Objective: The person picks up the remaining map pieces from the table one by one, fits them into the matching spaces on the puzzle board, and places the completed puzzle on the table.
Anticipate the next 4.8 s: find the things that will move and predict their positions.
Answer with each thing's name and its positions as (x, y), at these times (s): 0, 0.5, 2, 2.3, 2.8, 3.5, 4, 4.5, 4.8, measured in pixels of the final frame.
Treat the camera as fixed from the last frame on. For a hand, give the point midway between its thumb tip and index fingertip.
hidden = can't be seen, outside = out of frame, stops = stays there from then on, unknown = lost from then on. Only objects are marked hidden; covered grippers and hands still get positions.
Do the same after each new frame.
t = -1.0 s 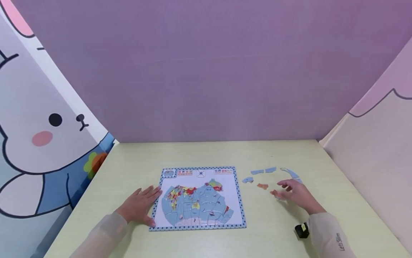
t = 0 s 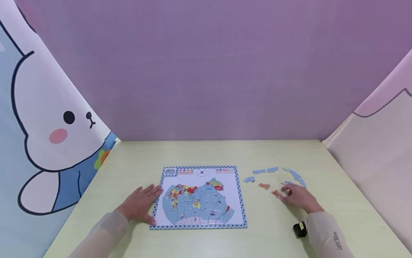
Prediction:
orange map puzzle piece: (276, 193) (276, 193) (274, 191) (274, 190) (266, 185) (249, 183) (229, 180) (217, 179) (213, 180)
right hand: (280, 195) (279, 198) (279, 198) (278, 195) (270, 189) (251, 184) (232, 180) (219, 180) (215, 180)

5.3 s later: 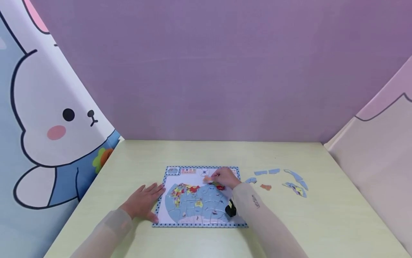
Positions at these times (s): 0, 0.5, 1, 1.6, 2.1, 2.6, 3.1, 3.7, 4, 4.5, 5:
orange map puzzle piece: (208, 180) (202, 181) (199, 181) stops
right hand: (210, 180) (204, 181) (201, 181) (200, 182) stops

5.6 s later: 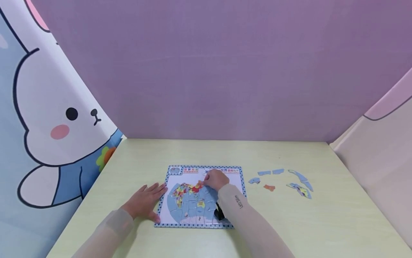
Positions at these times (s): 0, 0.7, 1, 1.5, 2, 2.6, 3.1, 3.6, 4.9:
right hand: (201, 185) (200, 183) (203, 183) (208, 185) (217, 185) (228, 186) (240, 185) (255, 185) (268, 189)

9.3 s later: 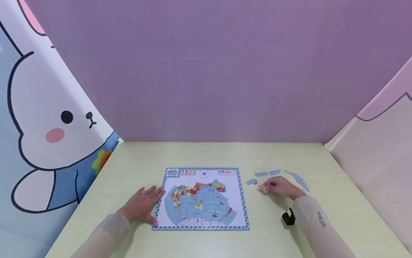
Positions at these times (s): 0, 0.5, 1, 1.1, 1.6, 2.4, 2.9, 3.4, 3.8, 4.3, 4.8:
orange map puzzle piece: (263, 188) (261, 187) (256, 186) (254, 186) (251, 183) (241, 183) (232, 184) (224, 186) (220, 186) (213, 185) (207, 184)
right hand: (264, 189) (262, 188) (256, 188) (255, 187) (251, 183) (241, 184) (232, 183) (223, 186) (218, 186) (212, 185) (206, 184)

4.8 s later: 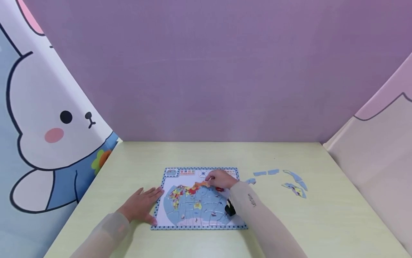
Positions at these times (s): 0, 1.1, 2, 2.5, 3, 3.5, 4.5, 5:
orange map puzzle piece: (206, 183) (189, 182) stops
right hand: (205, 184) (189, 181) stops

